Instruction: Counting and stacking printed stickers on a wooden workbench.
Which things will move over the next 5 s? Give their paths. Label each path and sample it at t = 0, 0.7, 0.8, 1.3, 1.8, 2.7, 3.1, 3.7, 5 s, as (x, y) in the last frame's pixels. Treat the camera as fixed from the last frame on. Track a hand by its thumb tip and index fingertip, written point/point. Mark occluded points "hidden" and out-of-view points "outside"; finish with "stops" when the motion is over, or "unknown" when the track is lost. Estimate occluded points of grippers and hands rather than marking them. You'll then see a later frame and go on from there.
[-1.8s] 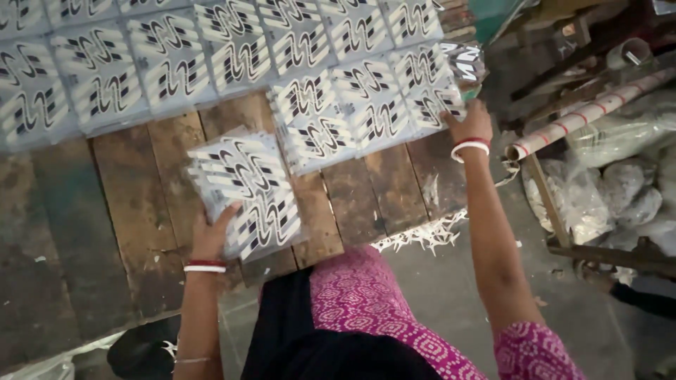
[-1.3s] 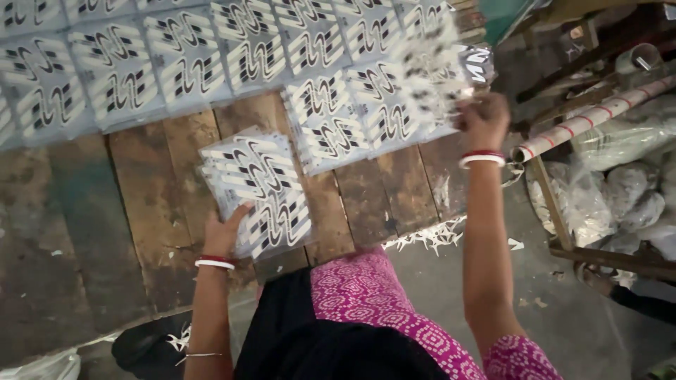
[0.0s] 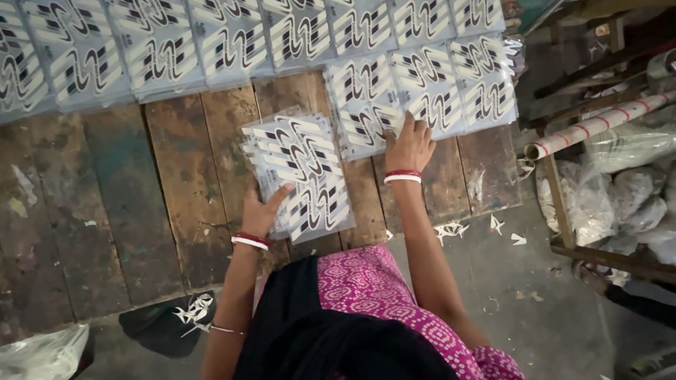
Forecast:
thick stack of printed sticker sheets: (300, 176) (307, 179) (307, 178) (313, 178) (305, 190) (283, 182) (285, 183) (300, 181) (317, 195)
small pile of printed sticker sheets: (428, 91) (428, 91) (428, 91) (428, 91) (428, 91) (428, 91) (428, 91) (428, 91) (387, 94)
small pile of printed sticker sheets: (363, 106) (363, 106) (363, 106) (363, 106) (363, 106) (363, 106) (348, 113) (355, 90) hidden
printed sticker sheet: (428, 91) (418, 82) (381, 107) (406, 203) (294, 191) hidden hidden hidden hidden
left hand: (288, 187)/(273, 171) (290, 187)/(276, 173) (286, 186)/(275, 173) (277, 193)/(282, 182) (270, 181)/(269, 174) (272, 191)/(262, 181) (276, 191)/(264, 181) (254, 182)/(282, 178) (306, 207)/(294, 192)
right hand: (389, 134)/(410, 113) (437, 129)/(442, 120) (413, 147)/(417, 137) (387, 149)/(380, 148) (246, 169)/(241, 164) (365, 161)/(350, 147) (359, 168)/(355, 162) (404, 124)/(411, 90) (394, 153)/(382, 145)

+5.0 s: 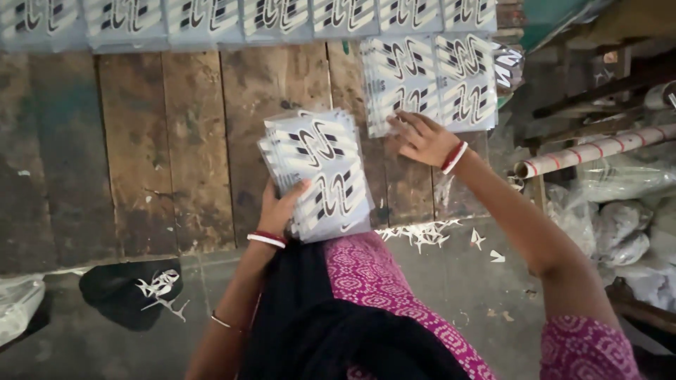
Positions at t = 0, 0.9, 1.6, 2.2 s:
thick stack of printed sticker sheets: (319, 176) (315, 189) (307, 176) (313, 176)
small pile of printed sticker sheets: (467, 82) (467, 82) (444, 84) (432, 89)
small pile of printed sticker sheets: (401, 85) (340, 117) hidden hidden
left hand: (306, 185)/(295, 170) (266, 174)/(304, 167) (292, 183)/(280, 172) (299, 182)/(288, 172)
right hand: (402, 143)/(392, 133) (364, 191)/(351, 184) (461, 105)/(462, 97) (451, 105)/(454, 100)

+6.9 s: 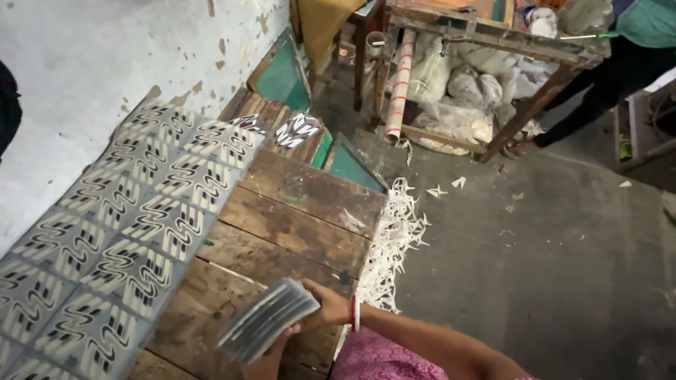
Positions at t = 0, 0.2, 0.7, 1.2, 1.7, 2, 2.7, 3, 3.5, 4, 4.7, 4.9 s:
thick stack of printed sticker sheets: (268, 320) (254, 290) (326, 263) (341, 271) (331, 279) (287, 324) outside outside outside outside outside outside
left hand: (294, 330)/(285, 319) (279, 317)/(264, 305) (338, 298)/(338, 291) (359, 318)/(362, 314) (355, 332)/(340, 318) outside/(307, 371) outside outside outside outside outside outside
right hand: (302, 330)/(288, 288) (298, 308)/(291, 276) (351, 275)/(348, 260) (367, 276)/(366, 245) (357, 292)/(355, 259) (320, 335)/(311, 301) outside outside outside outside outside (176, 313)/(151, 294)

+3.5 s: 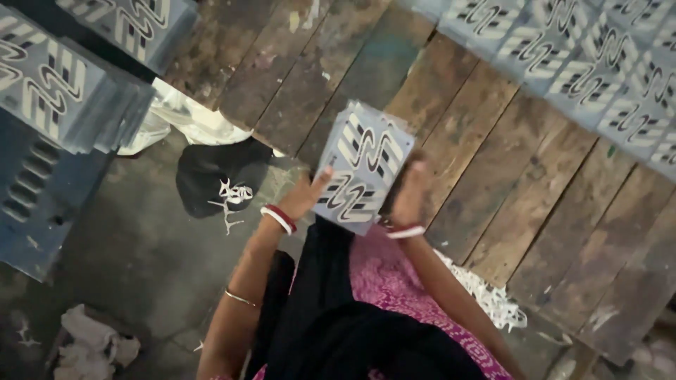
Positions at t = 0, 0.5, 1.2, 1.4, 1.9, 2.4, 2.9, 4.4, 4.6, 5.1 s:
thick stack of printed sticker sheets: (362, 167) (347, 153) (347, 163) (338, 152) (328, 141) (317, 149) (324, 148) (329, 152) (332, 153) (301, 146)
left hand: (328, 174)/(309, 178) (286, 177)/(304, 171) (314, 181)/(316, 177) (304, 175)/(316, 172) (328, 178)/(307, 166) (307, 178)/(301, 163) (316, 173)/(306, 162) (318, 178)/(311, 165) (321, 179)/(313, 164) (290, 173)/(288, 165)
right hand: (398, 180)/(408, 163) (392, 95)/(409, 76) (393, 116)/(403, 94) (514, 108)/(542, 85) outside outside outside outside outside outside

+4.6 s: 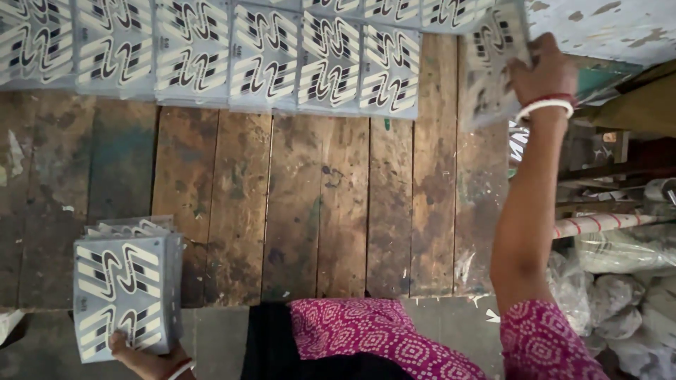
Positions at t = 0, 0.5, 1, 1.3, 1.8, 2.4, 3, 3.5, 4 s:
thick stack of printed sticker sheets: (127, 293) (114, 289) (123, 284) (115, 290) (116, 287) (110, 287) (97, 316) (68, 349) (97, 311)
small pile of printed sticker sheets: (494, 65) (431, 64) (385, 69) (377, 68) (404, 45) (377, 75) (92, 300) (101, 313) hidden
left hand: (114, 337)/(114, 314) (105, 330)/(116, 311) (124, 325)/(112, 319) (104, 334)/(111, 312) (105, 330)/(114, 308) (107, 327)/(113, 305) (134, 326)/(139, 312) outside/(101, 340) (101, 343)/(106, 317)
right hand: (507, 65)/(529, 51) (440, 64)/(453, 50) (391, 73)/(418, 65) (391, 69)/(398, 75) (427, 44)/(446, 27) (399, 59)/(416, 40) (150, 253)/(169, 233) (117, 325)/(141, 282) (399, 123)/(424, 105)

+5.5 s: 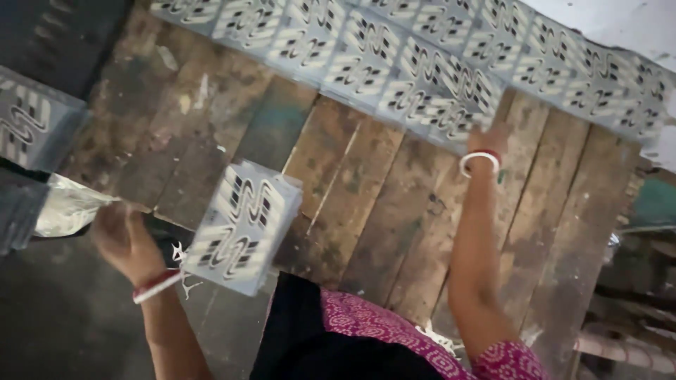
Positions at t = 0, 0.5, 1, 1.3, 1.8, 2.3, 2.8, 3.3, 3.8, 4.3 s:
small pile of printed sticker sheets: (465, 103) (475, 115) (476, 111) (500, 130) (434, 84) (419, 84) (422, 83) (457, 71) (416, 74) (374, 62)
small pile of printed sticker sheets: (417, 84) (461, 128) hidden hidden hidden hidden hidden hidden hidden hidden
small pile of printed sticker sheets: (361, 61) (361, 61) (361, 61) (361, 61) (361, 61) (413, 104) (414, 103) hidden hidden hidden
left hand: (134, 209)/(107, 207) (225, 130)/(213, 117) (239, 126)/(244, 137) (238, 123)/(243, 137) (238, 122)/(242, 136) (238, 122)/(242, 136) (241, 121)/(245, 135) (239, 122)/(244, 137) (239, 122)/(244, 134) (244, 123)/(251, 135)
right hand: (476, 126)/(502, 125) (494, 122)/(496, 136) (500, 116)/(516, 113) (516, 129)/(540, 113) (447, 93)/(465, 79) (442, 90)/(450, 95) (435, 83)/(442, 91) (467, 71)/(487, 63) (429, 79)/(448, 65) (386, 73)/(410, 71)

